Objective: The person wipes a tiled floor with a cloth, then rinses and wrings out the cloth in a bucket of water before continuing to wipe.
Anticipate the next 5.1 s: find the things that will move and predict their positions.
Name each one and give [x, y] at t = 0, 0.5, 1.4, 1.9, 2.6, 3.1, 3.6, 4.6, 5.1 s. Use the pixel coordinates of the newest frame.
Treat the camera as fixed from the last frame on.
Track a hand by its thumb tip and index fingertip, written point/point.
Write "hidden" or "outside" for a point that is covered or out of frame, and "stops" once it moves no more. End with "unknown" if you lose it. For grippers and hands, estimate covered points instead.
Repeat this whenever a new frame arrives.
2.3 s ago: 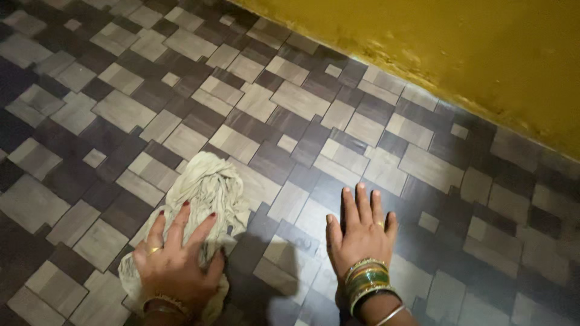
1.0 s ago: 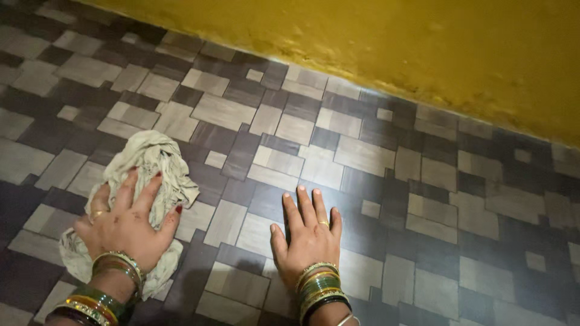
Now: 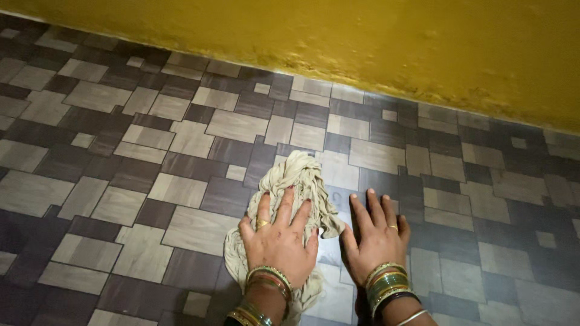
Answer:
crumpled off-white cloth: [284, 226] [224, 195] [258, 191] [244, 177] [177, 135] [218, 136] [276, 143] [302, 158] [303, 158]
left hand: [314, 233]/[308, 197] [238, 200]/[230, 172] [295, 205]/[287, 163] [260, 172]/[263, 150] [195, 133]/[189, 99] [248, 137]/[246, 109] [309, 145]/[310, 115] [218, 158]/[213, 133] [221, 160]/[213, 134]
right hand: [346, 227]/[355, 195] [344, 227]/[354, 195] [343, 229]/[353, 198] [341, 227]/[352, 196] [340, 229]/[351, 197] [342, 231]/[353, 197] [344, 231]/[354, 195] [344, 228]/[355, 197] [262, 144]/[295, 109]

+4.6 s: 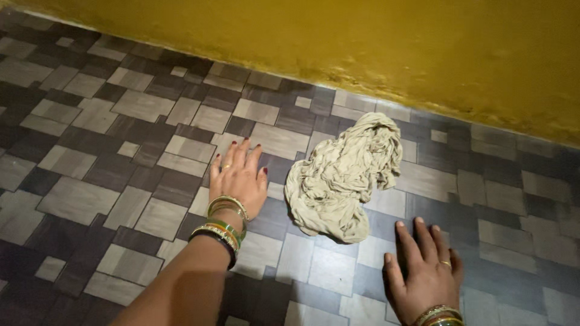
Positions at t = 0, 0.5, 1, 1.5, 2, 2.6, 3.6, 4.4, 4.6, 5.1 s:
crumpled off-white cloth: [345, 177] [346, 177] [371, 179] [436, 190] [425, 200] [391, 243] [444, 187] [511, 201] [517, 201] [509, 223]
left hand: [261, 173]/[256, 147] [264, 175]/[257, 148] [265, 174]/[255, 148] [262, 172]/[252, 146] [260, 174]/[248, 147] [262, 173]/[251, 146] [260, 176]/[248, 148] [258, 177]/[246, 147] stops
right hand: [390, 257]/[403, 224] [307, 161]/[343, 127] [344, 173]/[363, 137] [412, 181]/[430, 144] [397, 202]/[409, 162] [371, 252]/[372, 197] [409, 186]/[423, 133] [484, 177]/[506, 140] [493, 177]/[514, 145] [494, 185]/[521, 159]

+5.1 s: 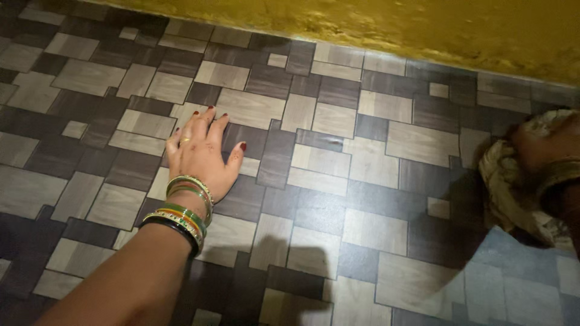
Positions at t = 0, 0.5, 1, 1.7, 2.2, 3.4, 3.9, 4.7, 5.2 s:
crumpled off-white cloth: [535, 177] [456, 139] [496, 117] [510, 130] [521, 139] [316, 79] [262, 70] [244, 87] [241, 76]
left hand: [239, 148]/[222, 118] [239, 147]/[221, 116] [234, 146]/[217, 115] [238, 149]/[221, 116] [237, 146]/[220, 115] [250, 151]/[232, 112] [252, 159]/[231, 130] [247, 155]/[229, 120] [249, 162]/[230, 127]
right hand: [519, 134]/[552, 102] [421, 144]/[428, 80] [470, 120]/[463, 64] [505, 103]/[529, 55] [473, 94]/[502, 57] [255, 78]/[287, 33] [214, 71]/[219, 28] [241, 49]/[249, 34] [206, 84]/[187, 58]

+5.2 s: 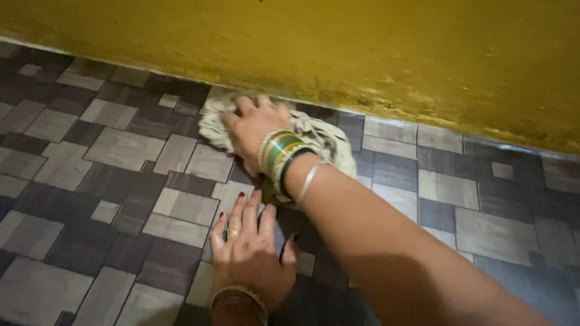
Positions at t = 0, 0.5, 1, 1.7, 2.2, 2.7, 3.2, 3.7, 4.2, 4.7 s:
crumpled off-white cloth: [279, 140] [253, 117] [315, 134] [425, 163] [498, 198] [416, 207] [342, 249] [464, 286] [460, 286] [477, 283]
left hand: [290, 243]/[269, 200] [294, 238]/[269, 197] [284, 236]/[264, 191] [274, 232]/[255, 192] [276, 232]/[256, 193] [271, 226]/[259, 192] [267, 229]/[234, 185] [268, 229]/[238, 190] [279, 236]/[246, 194] [255, 293]/[252, 242]
right hand: [242, 147]/[223, 119] [229, 131]/[218, 96] [294, 142]/[285, 108] [398, 161]/[393, 126] [465, 181]/[483, 146] [366, 195]/[387, 154] [299, 266]/[287, 221] [416, 290]/[418, 244] [413, 286]/[419, 238] [422, 279]/[430, 231]

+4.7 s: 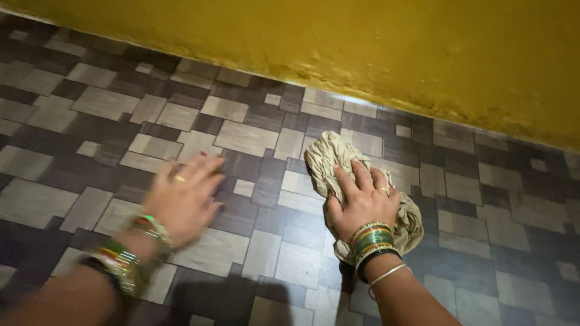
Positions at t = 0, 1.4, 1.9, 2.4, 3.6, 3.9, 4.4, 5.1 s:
crumpled off-white cloth: [362, 197] hidden [187, 84] outside outside outside [19, 43] [108, 68]
left hand: [219, 206]/[218, 176] outside outside [6, 169]/outside [26, 182]/[4, 169] [40, 197]/[26, 186] [37, 209]/[32, 198] outside

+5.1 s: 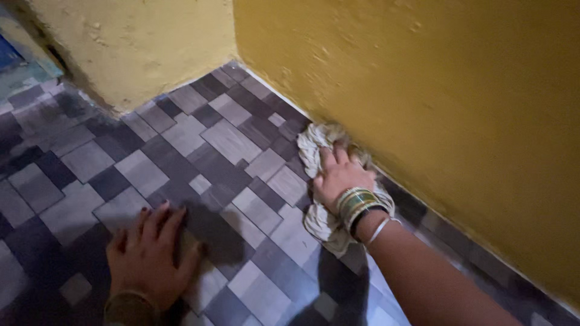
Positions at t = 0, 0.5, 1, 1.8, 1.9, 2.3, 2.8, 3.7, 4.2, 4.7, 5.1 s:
crumpled off-white cloth: [343, 186] [443, 279] [487, 307] [501, 315] [512, 324] outside outside outside outside outside outside
left hand: [199, 245]/[180, 205] [196, 253]/[170, 210] outside/[341, 298] outside outside outside outside outside outside outside outside
right hand: [319, 177]/[325, 147] [422, 266]/[429, 226] [459, 289]/[472, 247] [482, 304]/[494, 265] [491, 312]/[503, 271] outside outside outside outside outside outside

